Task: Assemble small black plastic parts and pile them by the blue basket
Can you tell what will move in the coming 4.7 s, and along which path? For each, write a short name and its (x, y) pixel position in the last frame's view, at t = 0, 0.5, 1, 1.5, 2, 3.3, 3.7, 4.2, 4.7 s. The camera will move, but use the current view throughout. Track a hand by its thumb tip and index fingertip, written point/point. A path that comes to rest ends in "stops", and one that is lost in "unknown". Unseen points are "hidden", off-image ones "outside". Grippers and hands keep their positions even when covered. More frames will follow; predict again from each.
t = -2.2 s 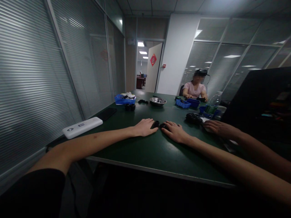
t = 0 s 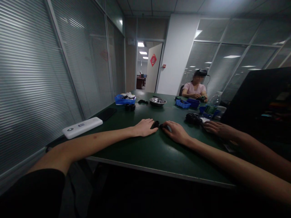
small black plastic part: (159, 125) (159, 124) (160, 124) (157, 127) (153, 122) (142, 117) (138, 114) stops
left hand: (159, 129)/(155, 122) (159, 129)/(156, 123) (160, 131)/(159, 126) (160, 132)/(160, 127) (156, 125)/(154, 122) (146, 119)/(145, 116) (142, 116)/(141, 116) (141, 116)/(140, 114) (141, 116)/(140, 114)
right hand: (164, 129)/(163, 127) (165, 126)/(163, 123) (165, 125)/(162, 119) (163, 129)/(159, 125) (163, 130)/(158, 119) (163, 131)/(157, 125) (163, 132)/(157, 127) (162, 131)/(157, 127) (174, 121)/(171, 117)

